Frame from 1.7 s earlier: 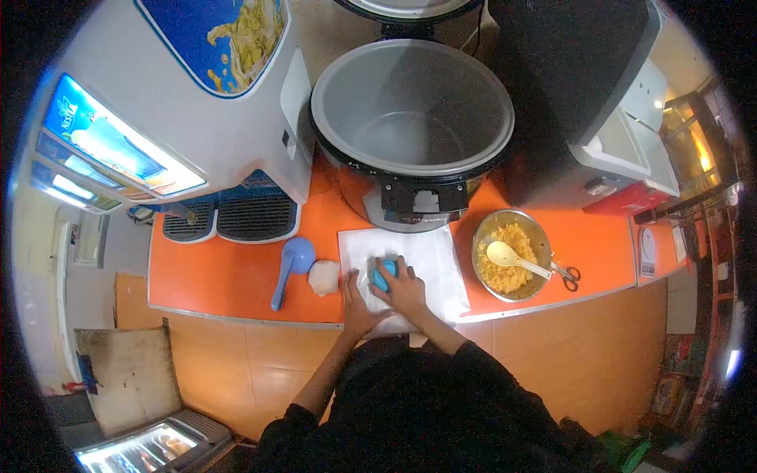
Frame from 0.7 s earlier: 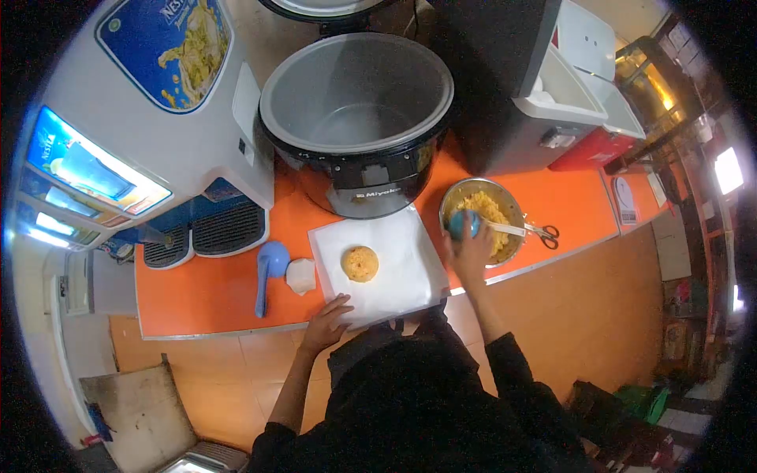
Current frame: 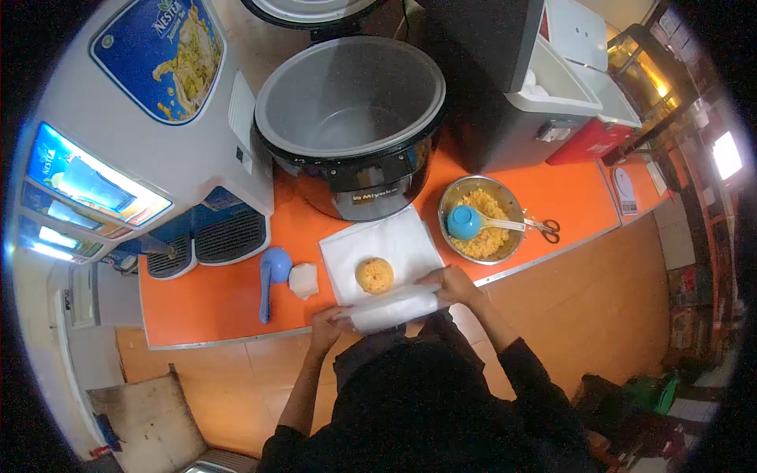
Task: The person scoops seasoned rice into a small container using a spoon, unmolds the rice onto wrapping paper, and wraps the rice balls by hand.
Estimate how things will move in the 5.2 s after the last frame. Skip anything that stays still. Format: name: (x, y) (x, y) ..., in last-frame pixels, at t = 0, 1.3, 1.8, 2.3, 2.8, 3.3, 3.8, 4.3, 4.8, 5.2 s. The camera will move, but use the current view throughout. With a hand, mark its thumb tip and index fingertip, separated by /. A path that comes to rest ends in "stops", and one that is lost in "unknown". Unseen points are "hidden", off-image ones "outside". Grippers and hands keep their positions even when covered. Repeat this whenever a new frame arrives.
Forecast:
white wrapping paper sheet: (381, 278) (383, 268) (386, 263) (386, 269) (380, 275) (373, 269) (383, 270) (375, 270) (365, 273) (323, 295)
left hand: (350, 316)/(352, 307) (340, 273)/(344, 261) (367, 264)/(372, 258) (382, 290)/(383, 271) (362, 294)/(362, 290) (356, 269)/(352, 262) (380, 292)/(365, 274) (366, 265)/(365, 259) (343, 266)/(355, 255) (336, 291)/(314, 290)
right hand: (434, 289)/(420, 282) (391, 299)/(375, 273) (395, 294)/(378, 275) (396, 297)/(383, 284) (404, 282)/(396, 269) (380, 251)/(378, 245) (397, 276)/(394, 255) (393, 274)/(379, 257) (378, 283)/(361, 262) (404, 292)/(389, 266)

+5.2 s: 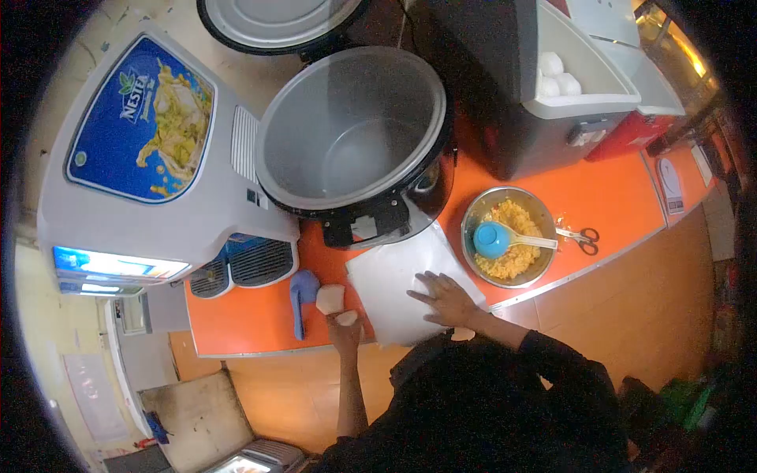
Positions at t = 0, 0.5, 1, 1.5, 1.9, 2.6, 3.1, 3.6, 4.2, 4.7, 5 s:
small blue cup: (491, 239) (491, 239) (491, 239) (495, 240) (476, 225) (462, 219) (480, 207) (466, 207) (504, 238) (486, 224) (476, 215)
cream plastic rice spoon: (520, 239) (517, 239) (517, 248) (536, 220) (524, 220) (512, 249) (503, 253) (497, 258) (517, 248) (526, 230) (490, 249)
left hand: (361, 313)/(341, 312) (401, 318)/(391, 302) (439, 296)/(437, 280) (490, 258)/(505, 222) (491, 239)/(459, 211) (471, 228)/(443, 215) (482, 217)/(450, 204) (465, 218)/(440, 206) (514, 244)/(503, 219) (492, 243)/(479, 203) (484, 234)/(468, 195)
right hand: (425, 317)/(409, 292) (518, 252)/(522, 233) (525, 253)/(537, 236) (549, 230)/(546, 215) (538, 241)/(532, 227) (527, 268)/(531, 255) (518, 280)/(520, 269) (517, 265)/(518, 267) (531, 270)/(536, 261) (547, 255)/(548, 244) (509, 267)/(501, 249)

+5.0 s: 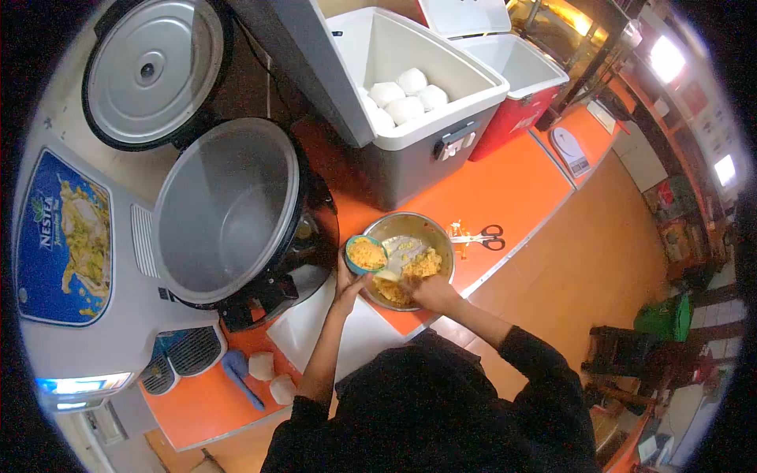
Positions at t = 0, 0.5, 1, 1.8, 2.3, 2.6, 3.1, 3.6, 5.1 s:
small blue cup: (365, 255) (364, 257) (360, 256) (394, 267) (394, 267) (391, 267) (389, 268) (365, 262) (340, 331)
cream plastic rice spoon: (395, 278) (415, 274) (396, 281) (421, 262) (420, 255) (410, 269) (403, 271) (424, 243) (413, 275)
left hand: (374, 274)/(351, 241) (369, 275)/(352, 244) (362, 271)/(352, 247) (399, 285)/(377, 246) (403, 288)/(382, 249) (402, 292)/(382, 248) (401, 292)/(377, 249) (381, 283)/(352, 248) (344, 367)/(305, 345)
right hand: (415, 292)/(401, 278) (432, 284)/(423, 264) (412, 287)/(408, 278) (439, 284)/(434, 270) (443, 286)/(443, 264) (425, 279)/(430, 300) (416, 282)/(432, 301) (429, 266)/(432, 246) (343, 309)/(336, 328)

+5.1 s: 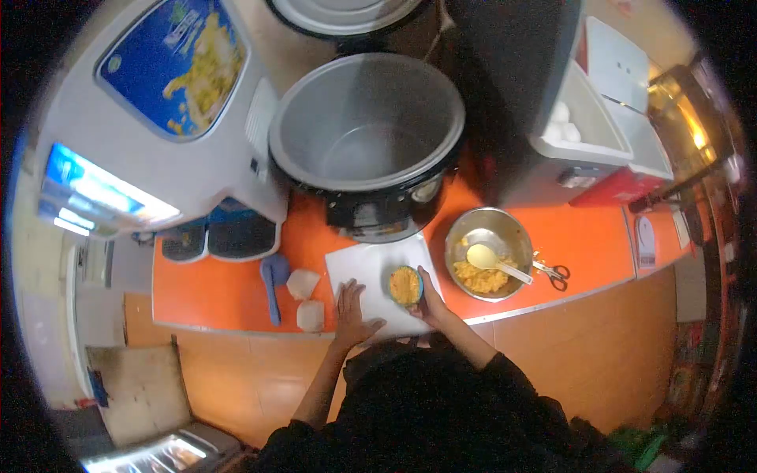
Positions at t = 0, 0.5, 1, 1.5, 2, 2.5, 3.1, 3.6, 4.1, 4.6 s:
small blue cup: (405, 286) (378, 293) (443, 263) (478, 250) stops
left hand: (390, 321)/(365, 282) (377, 327)/(353, 284) (379, 347)/(373, 324) (371, 344)/(372, 334) (373, 334)/(371, 330) (384, 338)/(382, 326) (342, 290)/(343, 301) (342, 285)/(337, 301) (340, 313)/(345, 324) (338, 290)/(350, 281)
right hand: (421, 267)/(402, 281) (368, 308)/(370, 279) (429, 271)/(450, 248) (422, 308)/(424, 292) (400, 337)/(401, 329) (402, 333)/(400, 325) (420, 275)/(426, 278) (392, 309)/(384, 286) (386, 312)/(375, 290) (390, 311)/(376, 290)

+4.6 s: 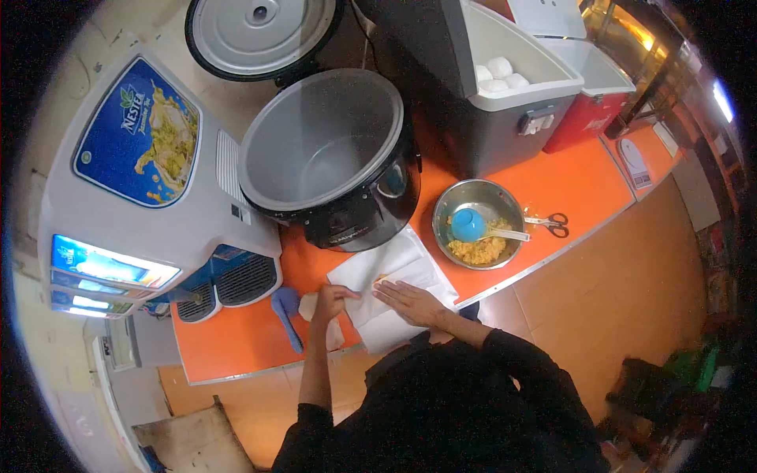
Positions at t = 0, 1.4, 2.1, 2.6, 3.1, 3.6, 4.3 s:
white wrapping paper sheet: (381, 278) (384, 289) (380, 284) (387, 288) (381, 290) (372, 290) (314, 274)
left hand: (346, 303)/(356, 291) (376, 312)/(372, 305) (365, 291)/(363, 281) (395, 309)/(375, 291) (379, 279)/(377, 275) (359, 278)/(365, 268) (378, 287)/(357, 268)
right hand: (399, 307)/(379, 291) (412, 294)/(402, 284) (391, 271)/(391, 267) (407, 296)/(402, 273) (400, 291)/(384, 277) (388, 300)/(374, 278) (407, 309)/(396, 284)

